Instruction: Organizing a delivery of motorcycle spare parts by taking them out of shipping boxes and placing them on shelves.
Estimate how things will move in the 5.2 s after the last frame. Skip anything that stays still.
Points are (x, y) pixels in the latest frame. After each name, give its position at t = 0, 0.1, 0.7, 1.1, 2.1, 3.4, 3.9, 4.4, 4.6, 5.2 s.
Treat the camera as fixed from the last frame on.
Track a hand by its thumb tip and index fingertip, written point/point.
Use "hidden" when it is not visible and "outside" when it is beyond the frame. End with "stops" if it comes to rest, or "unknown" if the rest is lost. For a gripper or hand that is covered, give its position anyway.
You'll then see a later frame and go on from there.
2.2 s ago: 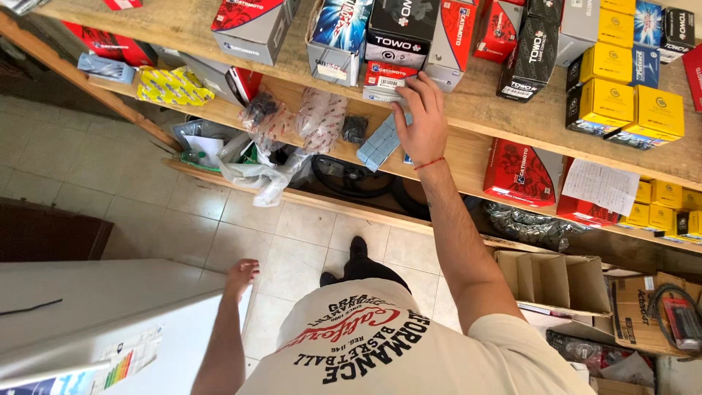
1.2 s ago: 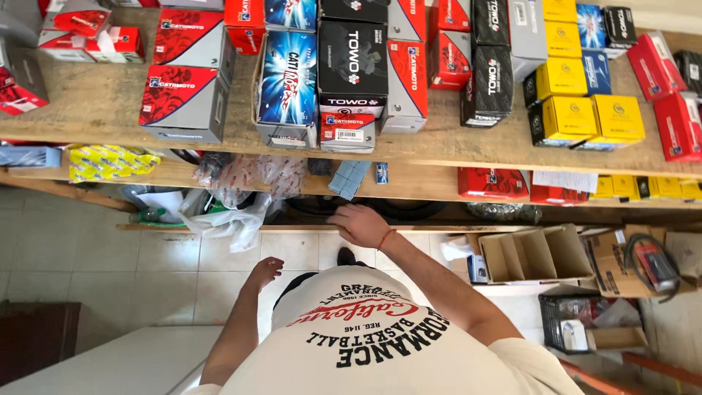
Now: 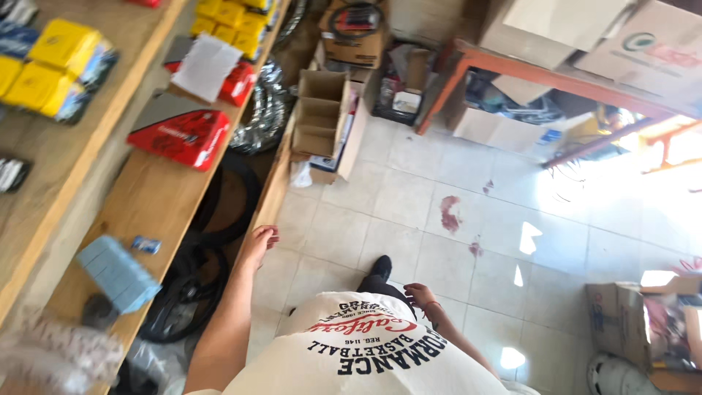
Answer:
left hand: (276, 228)/(281, 226) (300, 209)/(305, 207) (386, 180)/(383, 184) (426, 81)/(427, 84) outside outside outside outside outside outside
right hand: (403, 287)/(402, 284) (418, 282)/(416, 279) (471, 230)/(468, 229) (488, 188)/(485, 188) outside outside outside outside outside outside

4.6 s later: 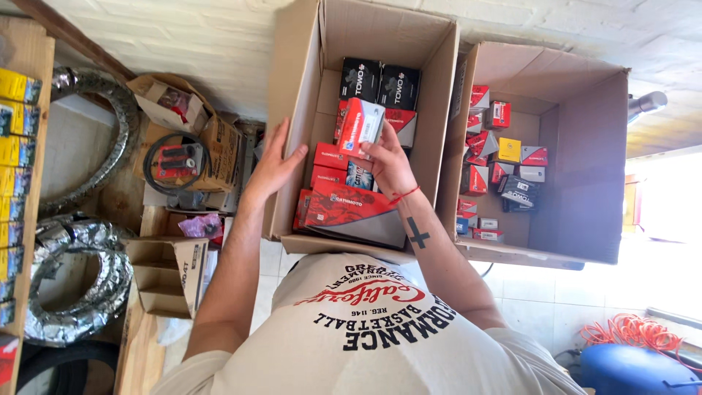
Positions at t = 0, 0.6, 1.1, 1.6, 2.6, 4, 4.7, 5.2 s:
small red and grey Catimoto box: (360, 127) (364, 174) (360, 210) (322, 247) (219, 339) (208, 348) (194, 379) outside
small part in clear plastic bag: hidden hidden hidden (320, 245) (221, 333) (150, 372) outside outside
left hand: (313, 147)/(289, 118) (363, 201)/(353, 165) (361, 230)/(345, 206) (283, 271)/(291, 251) (190, 378)/(165, 330) (115, 394)/(122, 379) outside/(183, 385) outside
right hand: (364, 144)/(372, 120) (369, 185)/(366, 160) (372, 220)/(375, 170) (335, 246)/(333, 202) (257, 316)/(229, 279) (231, 347)/(212, 312) (215, 382)/(188, 346) outside

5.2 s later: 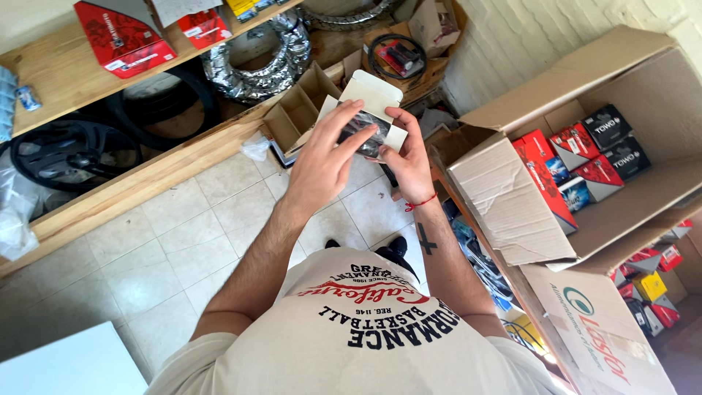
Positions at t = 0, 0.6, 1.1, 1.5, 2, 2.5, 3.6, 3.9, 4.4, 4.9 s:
small red and grey Catimoto box: (362, 129) (264, 148) (179, 131) (96, 127) (13, 154) outside outside outside outside outside
small part in clear plastic bag: (362, 133) (244, 153) hidden hidden hidden hidden hidden hidden hidden hidden
left hand: (355, 144)/(375, 127) (231, 155)/(223, 140) (108, 135)/(88, 111) (11, 128)/outside outside outside outside outside (19, 290)/(35, 291) outside
right hand: (379, 150)/(388, 109) (261, 133)/(244, 103) (146, 121)/(123, 100) (31, 78)/(12, 86) outside outside outside outside outside outside

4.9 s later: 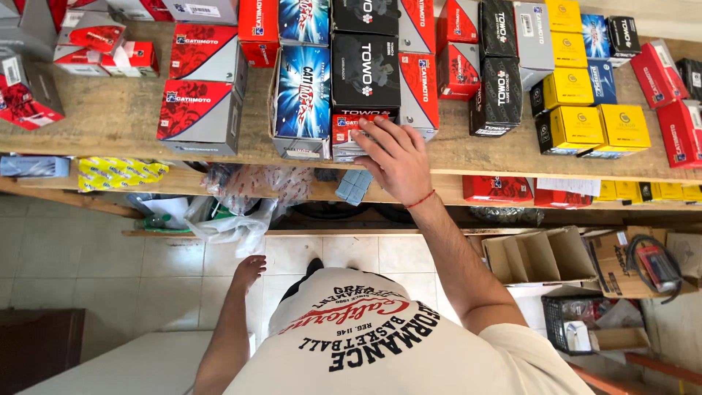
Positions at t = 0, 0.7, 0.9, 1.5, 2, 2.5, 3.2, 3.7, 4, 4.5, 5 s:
left hand: (265, 256)/(267, 254) (281, 258)/(282, 258) (290, 253)/(290, 254) (382, 278)/(379, 277) (452, 333)/(447, 334) (605, 380)/(601, 375) outside outside outside outside outside
right hand: (351, 157)/(351, 132) (364, 262)/(363, 258) (404, 301)/(405, 298) (449, 369)/(448, 366) outside outside outside outside outside outside outside

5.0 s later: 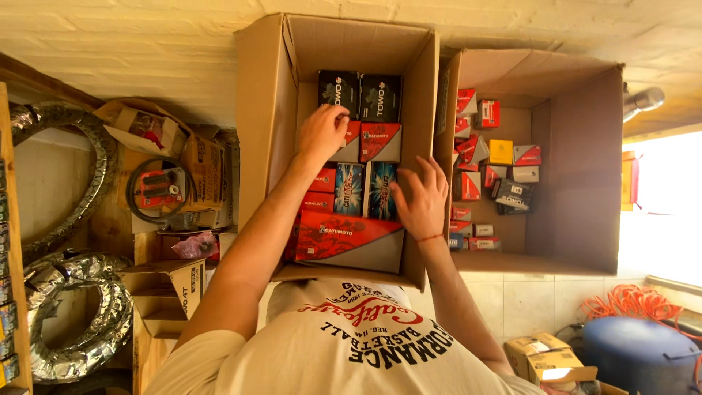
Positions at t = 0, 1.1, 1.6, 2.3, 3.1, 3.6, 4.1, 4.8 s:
black and white TOWO box: (338, 91) (332, 91) (330, 87) (359, 135) (346, 188) (334, 210) (344, 203) (333, 207)
round metal part wrapped in plastic: hidden hidden hidden hidden hidden (324, 183) (333, 194) (336, 209)
left hand: (351, 123)/(351, 113) (355, 116)/(318, 80) (352, 112)/(316, 74) (335, 128)/(347, 109) (299, 166)/(323, 140) (288, 165)/(297, 152) (270, 185)/(293, 160) (307, 210)/(289, 156)
right hand: (392, 180)/(400, 169) (401, 180)/(401, 176) (399, 180)/(399, 177) (394, 183)/(405, 163) (375, 206)/(378, 170) (366, 230)/(371, 181) (364, 258)/(398, 181) (353, 223)/(393, 176)

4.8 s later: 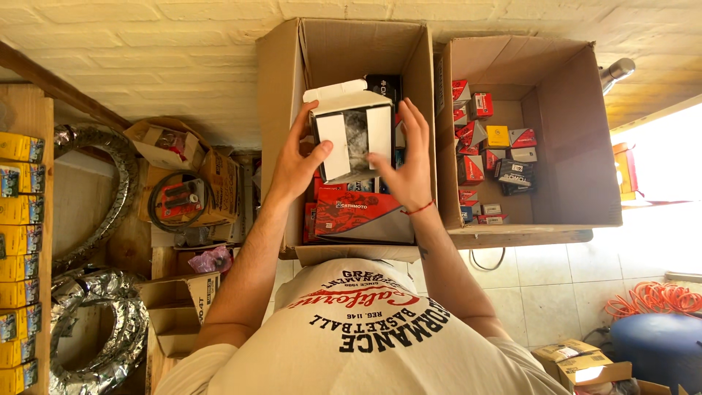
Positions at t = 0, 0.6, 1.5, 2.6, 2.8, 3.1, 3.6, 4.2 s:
round metal part wrapped in plastic: (356, 140) (358, 142) (353, 139) (352, 139) (356, 133) (352, 136) (347, 127) (343, 127)
left hand: (331, 141)/(312, 101) (319, 131)/(311, 95) (346, 165)/(316, 88) (339, 154)/(364, 124) (341, 150)/(358, 116) (337, 148)/(351, 120) (329, 145)/(347, 122) (325, 143)/(345, 129)
right hand: (373, 149)/(404, 104) (392, 139)/(392, 102) (366, 159)/(387, 112) (361, 153)/(386, 107) (366, 149)/(393, 105) (360, 152)/(390, 103) (357, 155)/(383, 102) (376, 128)/(386, 101)

